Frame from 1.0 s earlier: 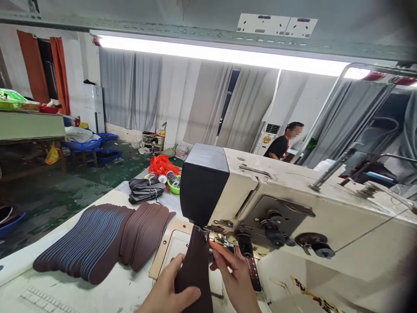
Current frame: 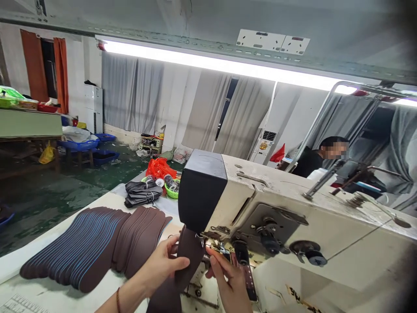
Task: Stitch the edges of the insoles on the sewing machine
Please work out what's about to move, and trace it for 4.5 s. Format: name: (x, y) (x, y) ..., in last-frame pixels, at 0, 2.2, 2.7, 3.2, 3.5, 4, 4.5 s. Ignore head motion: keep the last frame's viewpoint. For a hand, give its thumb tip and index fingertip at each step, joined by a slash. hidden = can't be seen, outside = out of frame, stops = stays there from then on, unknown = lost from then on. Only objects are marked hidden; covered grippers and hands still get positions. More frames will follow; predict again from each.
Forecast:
dark brown insole: (188, 256) (146, 241) stops
dark brown insole: hidden hidden hidden (186, 290) (182, 287) (183, 285) (184, 281)

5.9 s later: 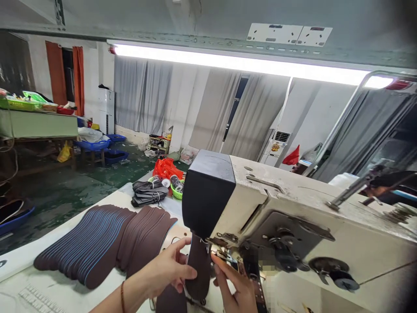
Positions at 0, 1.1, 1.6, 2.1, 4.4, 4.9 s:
dark brown insole: (198, 265) (173, 288) (191, 297) (191, 289) hidden (151, 244)
left hand: (195, 275)/(197, 244) (198, 246)/(192, 241) (202, 286)/(201, 261) (193, 305)/(195, 251) unknown

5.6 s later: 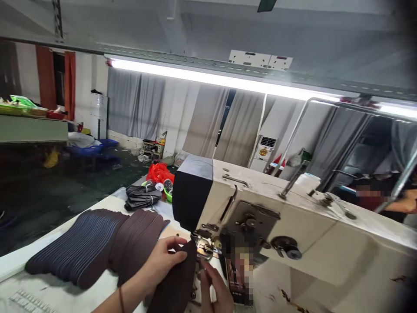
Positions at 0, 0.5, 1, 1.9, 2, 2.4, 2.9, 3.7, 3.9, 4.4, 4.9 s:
dark brown insole: (177, 283) (175, 277) (179, 269) (179, 262) (180, 262) (186, 260) (188, 243) (165, 271) (155, 277) (183, 275) (179, 270)
left hand: (190, 253)/(187, 243) (190, 248)/(190, 239) (181, 283)/(184, 259) (191, 250)/(189, 237) (191, 248)/(188, 236) (189, 263)/(187, 247) (189, 251)/(188, 234) (193, 244)/(189, 250) (186, 253)/(187, 244) (192, 277)/(191, 252) (186, 275)/(188, 246)
right hand: (204, 273)/(201, 261) (204, 262)/(201, 249) (204, 258)/(200, 250) stops

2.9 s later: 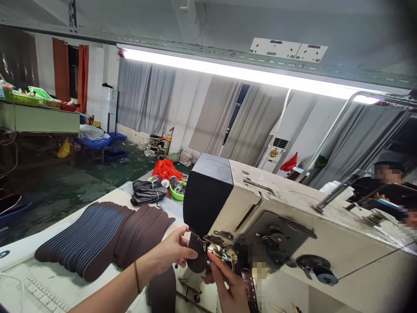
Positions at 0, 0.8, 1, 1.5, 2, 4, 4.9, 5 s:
dark brown insole: (196, 248) (172, 277) (161, 281) (191, 283) (187, 277) (190, 234) (152, 245) (152, 245)
dark brown insole: (163, 291) (163, 291) (163, 291) (163, 291) (163, 291) (163, 305) (175, 297) (177, 291)
left hand: (197, 256)/(195, 237) (202, 249)/(197, 255) (194, 259)/(195, 248) (200, 286)/(198, 257) (194, 284)/(196, 250) (200, 231)/(198, 229) (189, 281)/(190, 245) (191, 279)/(193, 244)
right hand: (212, 265)/(207, 253) (211, 264)/(207, 252) (212, 264)/(207, 253) (211, 264)/(206, 254) (212, 263)/(206, 252) (167, 298)/(174, 282) unknown

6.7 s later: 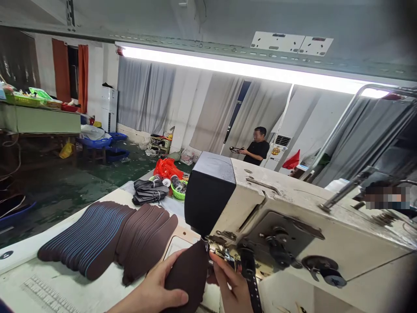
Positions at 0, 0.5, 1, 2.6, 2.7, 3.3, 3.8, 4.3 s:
dark brown insole: (187, 280) (185, 273) (194, 271) (161, 263) (159, 262) (194, 286) (192, 280) (192, 259)
left hand: (189, 301)/(193, 251) (196, 271)/(194, 238) (202, 268)/(197, 244) (200, 251)/(197, 242) (199, 258)/(199, 252) (205, 273)/(202, 252) (196, 284)/(199, 250) (199, 254)/(197, 232)

